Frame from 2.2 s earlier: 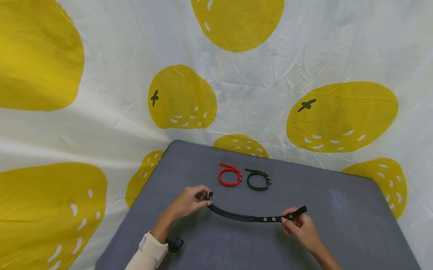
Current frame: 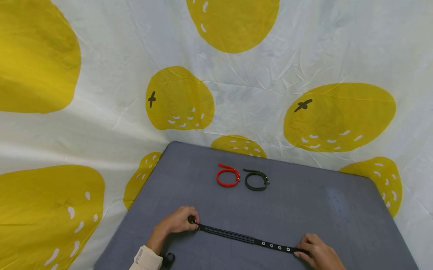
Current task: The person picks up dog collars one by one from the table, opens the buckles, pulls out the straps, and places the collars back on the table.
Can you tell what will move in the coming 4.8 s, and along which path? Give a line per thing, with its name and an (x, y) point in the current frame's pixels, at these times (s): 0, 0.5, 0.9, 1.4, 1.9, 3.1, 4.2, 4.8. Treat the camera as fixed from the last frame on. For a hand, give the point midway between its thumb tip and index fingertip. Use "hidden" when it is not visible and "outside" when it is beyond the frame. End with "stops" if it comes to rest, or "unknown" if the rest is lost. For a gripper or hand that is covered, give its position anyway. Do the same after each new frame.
dark green dog collar: (256, 180) (256, 180) (256, 180) (256, 180) (256, 180) (256, 180) (250, 181) (244, 189)
left hand: (202, 228) (201, 229) (202, 228) (202, 227) (205, 211) (237, 199) (239, 184) (251, 185)
right hand: (300, 257) (300, 257) (301, 257) (302, 256) (302, 233) (270, 181) (261, 177) (258, 188)

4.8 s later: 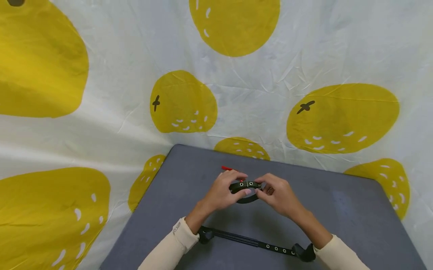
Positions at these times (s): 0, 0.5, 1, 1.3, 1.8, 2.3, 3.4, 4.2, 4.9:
dark green dog collar: (246, 191) (246, 193) (246, 201) stops
left hand: (253, 186) (253, 191) (253, 198) stops
right hand: (260, 189) (258, 193) (257, 200) (257, 200) (258, 199) (259, 200) (260, 196) stops

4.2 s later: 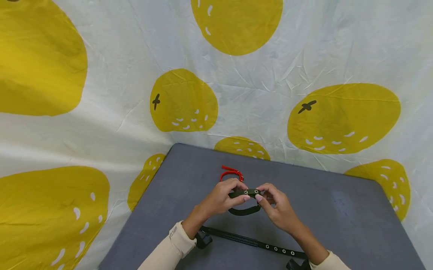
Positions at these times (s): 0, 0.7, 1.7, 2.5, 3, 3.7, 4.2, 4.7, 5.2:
right hand: (261, 197) (262, 195) (259, 201) (259, 200) (261, 197) (263, 193) (263, 194) (266, 191) (266, 190)

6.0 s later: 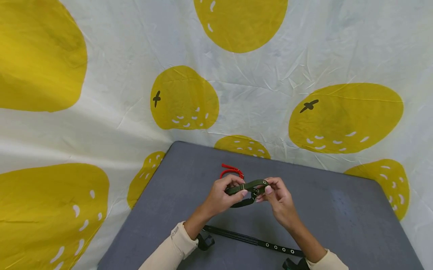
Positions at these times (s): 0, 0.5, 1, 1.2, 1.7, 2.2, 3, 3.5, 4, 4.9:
left hand: (248, 190) (247, 190) (246, 190) (247, 189) (249, 192) (252, 196) (253, 195) stops
right hand: (269, 187) (268, 187) (271, 187) (271, 187) (270, 189) (267, 192) (267, 195) (265, 196) (264, 196) (261, 194)

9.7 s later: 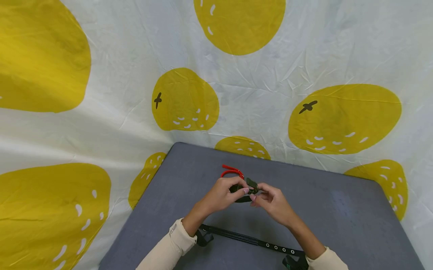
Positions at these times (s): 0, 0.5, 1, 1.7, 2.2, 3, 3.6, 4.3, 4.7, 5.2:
left hand: (253, 192) (252, 191) (253, 191) (253, 190) (251, 189) (249, 190) (247, 185) (243, 181) stops
right hand: (256, 195) (254, 196) (255, 197) (258, 200) (260, 201) (262, 204) (264, 205) (268, 205) (270, 204) (275, 205)

